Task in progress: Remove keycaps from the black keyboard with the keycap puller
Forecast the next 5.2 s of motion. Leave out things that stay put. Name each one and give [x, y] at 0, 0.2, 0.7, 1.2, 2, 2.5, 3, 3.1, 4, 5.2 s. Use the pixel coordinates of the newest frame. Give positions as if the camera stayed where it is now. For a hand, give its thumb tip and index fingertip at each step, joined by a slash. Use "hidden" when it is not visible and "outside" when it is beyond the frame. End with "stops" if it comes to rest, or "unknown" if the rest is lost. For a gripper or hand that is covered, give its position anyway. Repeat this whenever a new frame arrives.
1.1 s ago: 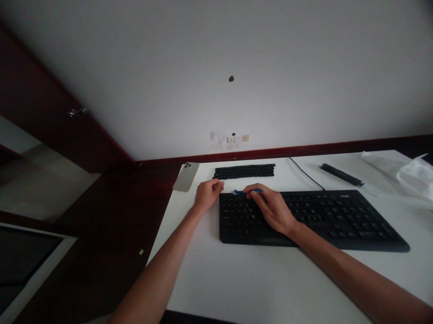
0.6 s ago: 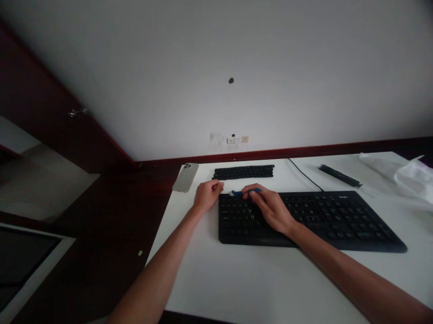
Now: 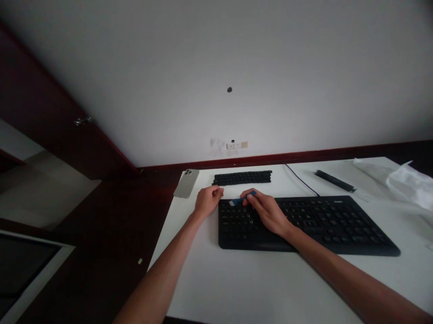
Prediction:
right hand: [249, 195]/[242, 198] [251, 188]/[246, 195] [250, 186]/[242, 192] [247, 188]/[240, 193] [246, 190]/[242, 197] [247, 189]/[241, 196] [244, 192]/[239, 200] [244, 191]/[239, 198] stops

